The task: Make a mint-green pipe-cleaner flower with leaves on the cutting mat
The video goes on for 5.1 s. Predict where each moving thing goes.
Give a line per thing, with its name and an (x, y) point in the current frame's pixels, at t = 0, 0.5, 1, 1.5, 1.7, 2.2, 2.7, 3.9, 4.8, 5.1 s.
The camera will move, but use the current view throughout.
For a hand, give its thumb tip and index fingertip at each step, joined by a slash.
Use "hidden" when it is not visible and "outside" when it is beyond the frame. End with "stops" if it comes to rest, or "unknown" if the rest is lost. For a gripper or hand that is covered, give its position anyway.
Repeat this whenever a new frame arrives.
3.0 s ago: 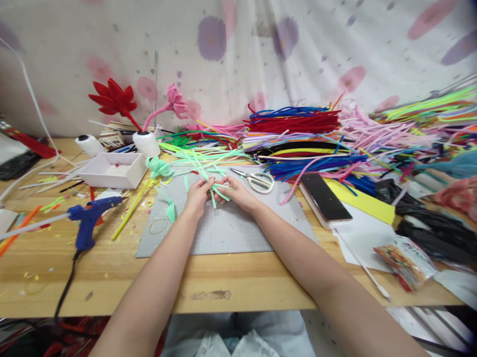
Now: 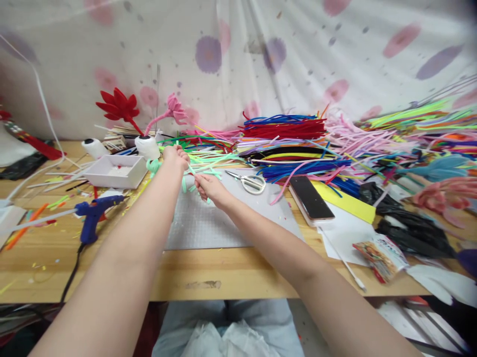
mint-green pipe-cleaner leaf bundle: (194, 175) (195, 178) (205, 176) (210, 179) (209, 180) (210, 181) (209, 180) (220, 184) (216, 183) (216, 181)
left hand: (179, 146)/(175, 148) (176, 150)/(173, 151) (171, 137)/(181, 141) (217, 178)/(216, 181) (216, 180)/(215, 182) (216, 182)/(216, 183) (215, 183)/(214, 184) (222, 188)/(221, 190) (216, 183)/(217, 185) (215, 185)/(215, 184)
right hand: (193, 174)/(197, 185) (198, 184)/(201, 195) (208, 183)/(207, 192) (212, 185)/(212, 187) (213, 188)/(214, 185) (214, 191)/(216, 185) (214, 188)/(217, 187) (221, 177)/(222, 179) (217, 182)/(218, 182) (218, 181)/(217, 182)

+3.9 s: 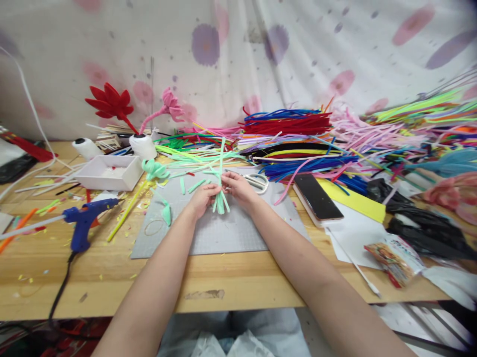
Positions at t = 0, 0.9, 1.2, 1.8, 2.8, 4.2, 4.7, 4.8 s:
mint-green pipe-cleaner leaf bundle: (221, 184) (216, 183) (217, 182) (216, 177) (214, 182) (208, 180) stops
left hand: (223, 188)/(222, 191) (216, 183)/(217, 185) (215, 185)/(216, 185) (219, 180)/(220, 184) (216, 186)/(218, 186) (209, 176)/(208, 177) (206, 174)/(211, 176) (203, 172)/(207, 172)
right hand: (222, 177)/(223, 179) (218, 182)/(219, 182) (218, 182)/(218, 182) (220, 176)/(220, 178) (215, 183)/(214, 182) (210, 175)/(210, 179) (210, 176)/(206, 183) (215, 172)/(213, 181)

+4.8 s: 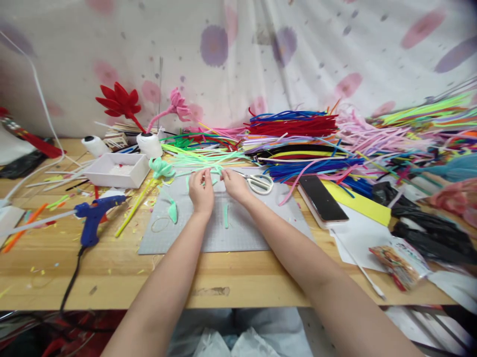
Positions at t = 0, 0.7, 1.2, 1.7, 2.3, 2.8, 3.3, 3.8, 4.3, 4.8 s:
mint-green pipe-cleaner leaf bundle: (214, 177) (222, 176) (223, 178) (222, 186) (216, 185) (213, 184) (214, 174) (231, 181) stops
left hand: (210, 171)/(213, 171) (224, 180)/(227, 185) (217, 182)/(219, 184) (220, 180)/(217, 183) (215, 176)/(213, 180) (212, 173)/(210, 184) (218, 173)/(224, 179) (234, 185)/(232, 187) (232, 185)/(233, 186) (235, 189)/(234, 192)
right hand: (221, 172)/(219, 181) (221, 167)/(221, 176) (222, 171)/(220, 180) (217, 188)/(218, 193) (215, 186)/(218, 194) (214, 184)/(216, 194) (216, 185)/(224, 193) (227, 177)/(230, 184) (230, 180)/(234, 185) (228, 181)/(231, 183)

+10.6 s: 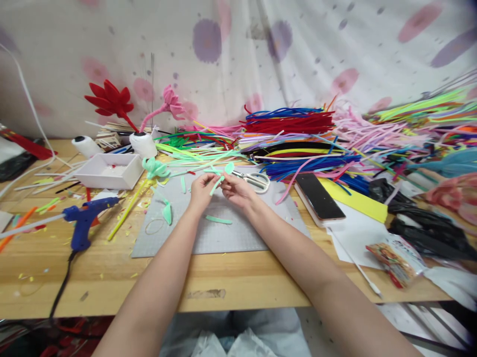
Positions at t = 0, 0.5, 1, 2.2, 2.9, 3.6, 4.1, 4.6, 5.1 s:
left hand: (220, 178)/(220, 180) (226, 181)/(228, 181) (217, 179)/(216, 181) (218, 176)/(218, 181) (220, 185)/(220, 186) (222, 180)/(222, 179) (224, 181)/(225, 183) (222, 183)/(224, 185) (226, 186)/(223, 190)
right hand: (220, 171)/(227, 178) (224, 172)/(228, 179) (217, 178)/(227, 182) (217, 173)/(223, 180) (220, 179)/(225, 180) (219, 170)/(227, 176) (221, 173)/(227, 179) (222, 176)/(228, 179) (222, 181)/(233, 181)

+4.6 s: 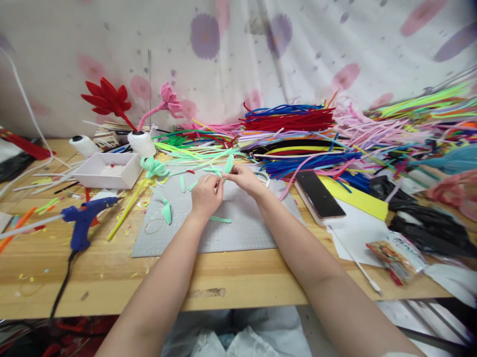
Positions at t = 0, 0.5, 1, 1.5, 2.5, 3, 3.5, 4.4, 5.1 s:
mint-green pipe-cleaner leaf bundle: (229, 167) (225, 171) (223, 178) (212, 174) (205, 176) (208, 177) (212, 182) (210, 179) (204, 173)
white-handled scissors: (260, 178) (260, 178) (260, 178) (260, 178) (240, 165) (223, 184) (224, 185) (225, 187) (239, 170)
left hand: (222, 182)/(223, 184) (225, 185)/(222, 189) (222, 183)/(223, 182) (219, 179)/(219, 179) (213, 177)/(210, 178) (212, 178)/(209, 177) (215, 183)/(213, 180) (216, 183)/(213, 182) (214, 176)/(212, 178)
right hand: (221, 175)/(227, 178) (221, 180)/(232, 180) (223, 187)/(228, 189) (219, 184)/(222, 188) (241, 176)/(242, 169) (225, 194)/(226, 177) (226, 193)/(225, 180) (225, 192)/(226, 184) (240, 176)/(242, 171)

